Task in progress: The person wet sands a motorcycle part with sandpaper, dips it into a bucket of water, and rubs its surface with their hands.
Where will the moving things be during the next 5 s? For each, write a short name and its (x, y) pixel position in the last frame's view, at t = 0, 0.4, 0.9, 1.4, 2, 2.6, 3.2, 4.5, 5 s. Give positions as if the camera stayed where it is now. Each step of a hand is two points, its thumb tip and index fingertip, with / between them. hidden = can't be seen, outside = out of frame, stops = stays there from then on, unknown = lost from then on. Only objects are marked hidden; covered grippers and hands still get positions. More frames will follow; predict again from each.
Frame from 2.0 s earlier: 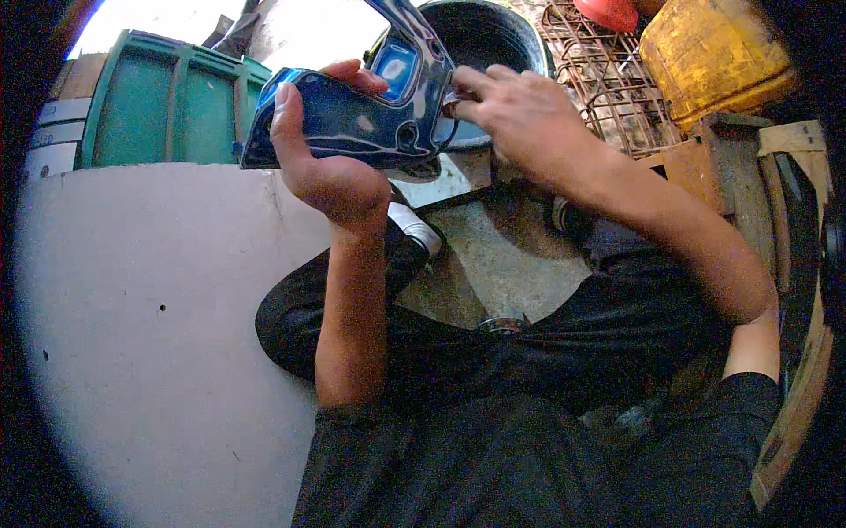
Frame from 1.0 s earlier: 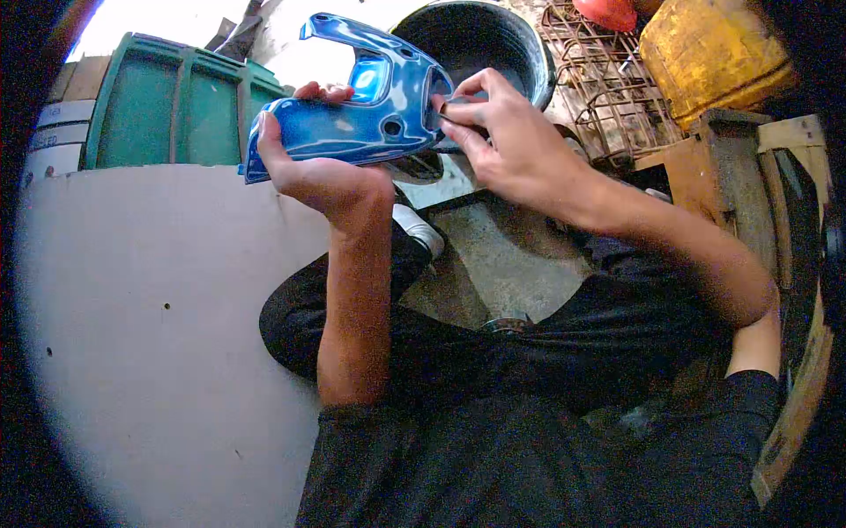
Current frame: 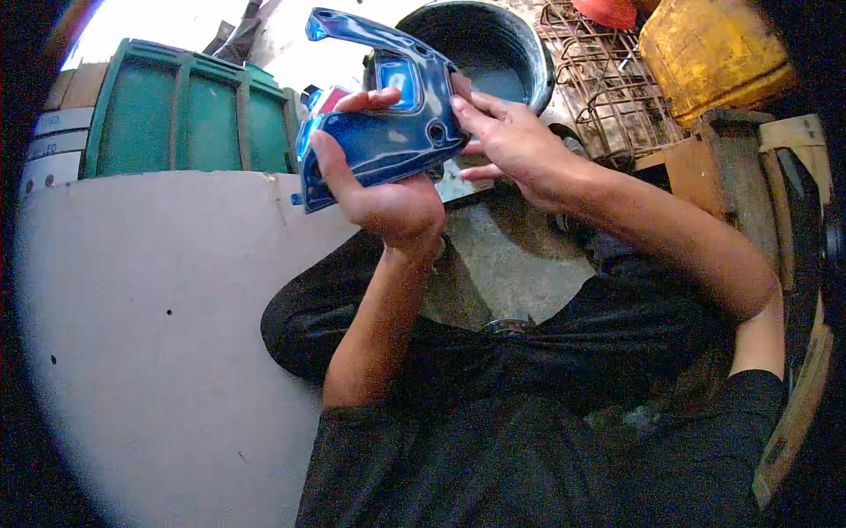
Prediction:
blue plastic motorcycle cover: (416, 108) (454, 43) (438, 108) (407, 80) (415, 91) (427, 90) stops
folded reddish sandpaper: (460, 87) outside (422, 73) (430, 17) (429, 41) (441, 35) (439, 42) stops
left hand: (302, 141)/(359, 90) (260, 121)/(303, 54) (399, 91)/(365, 66) (351, 69)/(355, 79) (369, 75)/(379, 83) (363, 74)/(383, 80) (352, 76)/(371, 82) stops
right hand: (446, 103)/(434, 105) (507, 6)/(498, 0) (487, 88)/(423, 81) (483, 55)/(435, 28) (447, 84)/(424, 50) (467, 63)/(440, 34) (484, 63)/(432, 38) (489, 62)/(452, 43) (488, 71)/(439, 51)

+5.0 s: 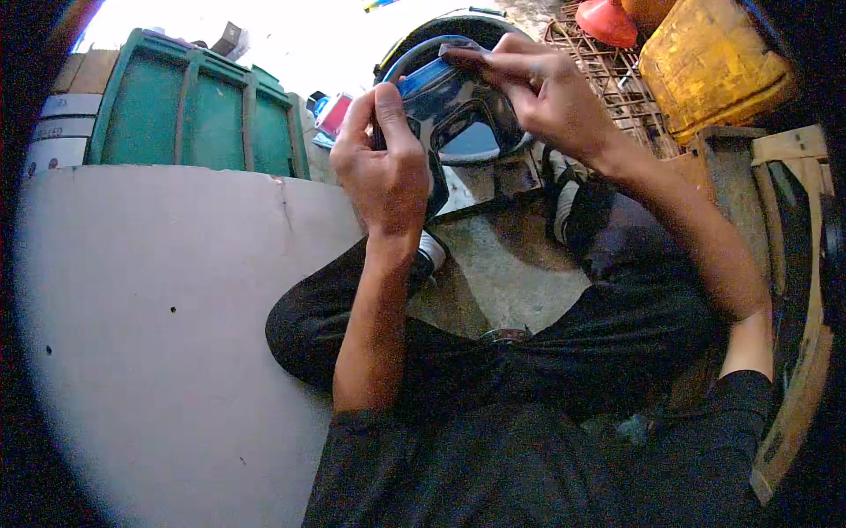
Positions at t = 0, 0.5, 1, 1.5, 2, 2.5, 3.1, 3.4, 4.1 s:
left hand: (386, 84)/(399, 91) (385, 88)/(397, 97) (358, 91)/(379, 98) (367, 86)/(383, 95) (375, 83)/(393, 96) (386, 81)/(395, 95) (376, 82)/(384, 90) (375, 77)/(386, 89) (384, 80)/(394, 91)
right hand: (504, 87)/(461, 65) (504, 84)/(454, 58) (499, 84)/(456, 67) (507, 85)/(466, 68) (513, 82)/(469, 63) (471, 87)/(457, 54) (482, 76)/(472, 56) (486, 69)/(474, 52) (512, 77)/(479, 57)

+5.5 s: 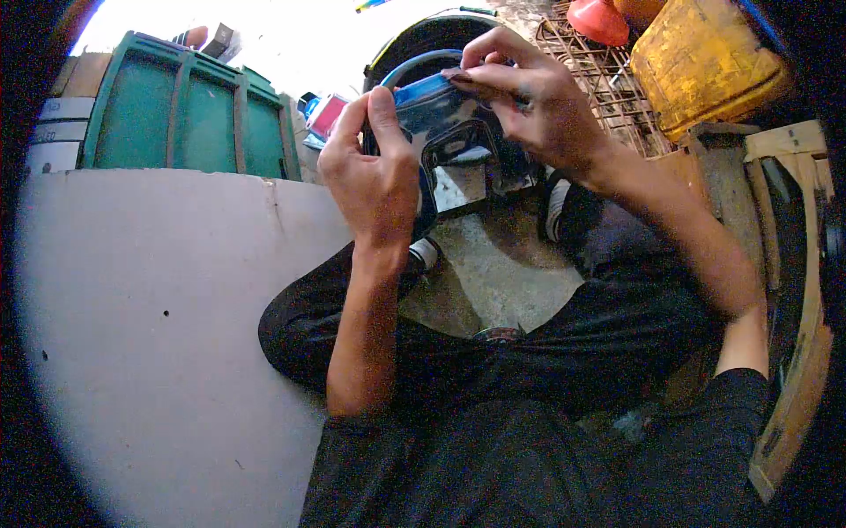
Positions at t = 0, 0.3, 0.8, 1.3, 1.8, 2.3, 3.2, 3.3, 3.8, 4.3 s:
blue plastic motorcycle cover: (442, 116) (442, 113) (445, 113) (442, 113) (448, 106) (445, 111) (434, 101) (432, 98) (437, 106) (445, 130)
folded reddish sandpaper: (463, 79) (466, 63) (467, 66) (464, 69) (475, 60) (461, 73) (480, 47) (483, 43) (470, 55) (445, 90)
left hand: (380, 85)/(390, 99) (385, 86)/(389, 97) (387, 91)/(392, 100) (385, 91)/(390, 97) (393, 89)/(397, 97) (390, 95)/(398, 101) (377, 93)/(387, 96) (375, 93)/(390, 96) (391, 91)/(404, 90) (388, 96)/(423, 95)
right hand: (485, 88)/(458, 78) (476, 71)/(468, 60) (480, 73)/(472, 62) (478, 79)/(470, 71) (488, 65)/(480, 56) (479, 76)/(471, 69) (483, 58)/(479, 49) (485, 54)/(481, 43) (472, 68)/(470, 57) (474, 105)/(443, 88)

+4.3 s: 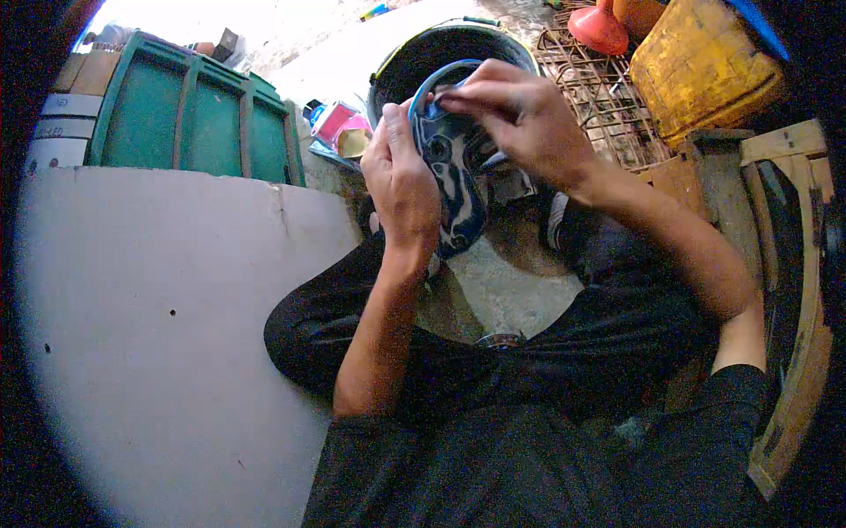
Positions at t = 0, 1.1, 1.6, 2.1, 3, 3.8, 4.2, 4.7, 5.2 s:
blue plastic motorcycle cover: (449, 139) (453, 147) (454, 148) (451, 144) (453, 138) (450, 150) (461, 148) (474, 160) (473, 161)
folded reddish sandpaper: (449, 100) (447, 107) (447, 111) (444, 110) (445, 104) (494, 163) (487, 140) (487, 142) (487, 149)
left hand: (395, 105)/(429, 104) (408, 107)/(415, 111) (414, 110)/(415, 113) (410, 107)/(411, 111) (410, 105)/(412, 109) (413, 104)/(413, 110) (436, 112)/(433, 108) (458, 121)/(454, 98) (455, 121)/(450, 98)
right hand: (477, 115)/(448, 98) (483, 116)/(448, 109) (479, 136)/(451, 119) (479, 127)/(448, 110) (466, 110)/(453, 89) (450, 110)/(458, 112) (459, 100)/(461, 109) (466, 97)/(471, 101) (468, 95)/(472, 104)

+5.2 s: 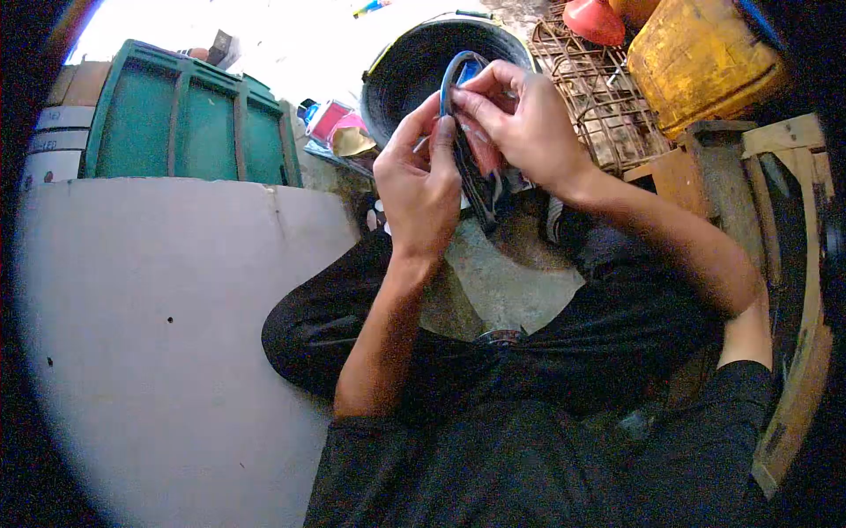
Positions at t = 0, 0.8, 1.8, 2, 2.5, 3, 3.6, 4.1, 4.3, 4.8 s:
blue plastic motorcycle cover: (467, 158) (470, 159) (464, 160) (462, 160) (461, 163) (451, 155) (457, 156) (457, 154) (449, 155) (443, 157)
folded reddish sandpaper: (481, 145) (482, 138) (476, 146) (474, 145) (471, 157) (468, 149) (478, 147) (478, 145) (474, 151) (469, 165)
left hand: (446, 117)/(442, 93) (449, 119)/(445, 96) (440, 121)/(432, 98) (440, 121)/(434, 100) (441, 120)/(435, 99) (424, 115)/(414, 93) (429, 124)/(422, 102) (426, 121)/(419, 101) (417, 115)/(409, 92) (410, 116)/(406, 95)
right hand: (460, 90)/(464, 99) (460, 97)/(466, 102) (456, 105)/(459, 108) (452, 95)/(455, 97) (454, 102)/(457, 105) (451, 105)/(448, 104) (451, 108)/(447, 102) (451, 104)/(448, 96) (449, 107)/(446, 100) (444, 110)/(441, 107)

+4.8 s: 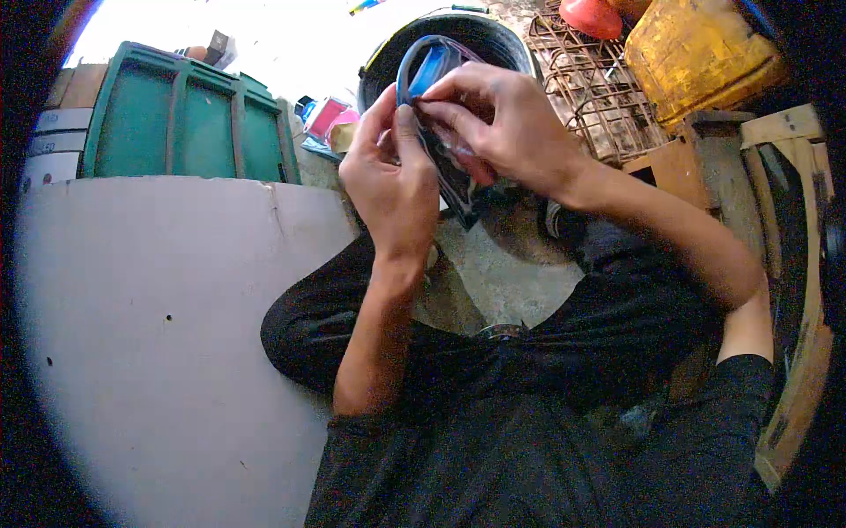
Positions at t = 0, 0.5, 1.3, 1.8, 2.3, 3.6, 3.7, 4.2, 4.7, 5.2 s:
blue plastic motorcycle cover: (439, 148) (439, 134) (423, 136) (400, 101) (448, 107) (399, 84) (400, 93) (399, 161) (404, 153) (411, 154)
folded reddish sandpaper: (465, 156) (479, 139) (409, 105) (457, 61) (468, 83) (430, 60) (428, 75) (452, 138) (452, 133) (436, 154)
left hand: (406, 107)/(401, 87) (401, 103)/(395, 84) (372, 105)/(378, 89) (358, 86)/(362, 84) (426, 104)/(423, 102) (395, 87)/(391, 77) (399, 97)/(394, 90) (413, 178)/(414, 180) (379, 166)/(404, 169) (423, 169)/(433, 172)
right hand: (439, 101)/(436, 99) (444, 92)/(444, 90) (432, 124)/(427, 100) (459, 68)/(472, 69) (458, 79)/(470, 87) (426, 68)/(429, 60) (430, 84)/(430, 74) (470, 151)/(438, 142) (482, 153)/(443, 137) (464, 168)/(422, 157)

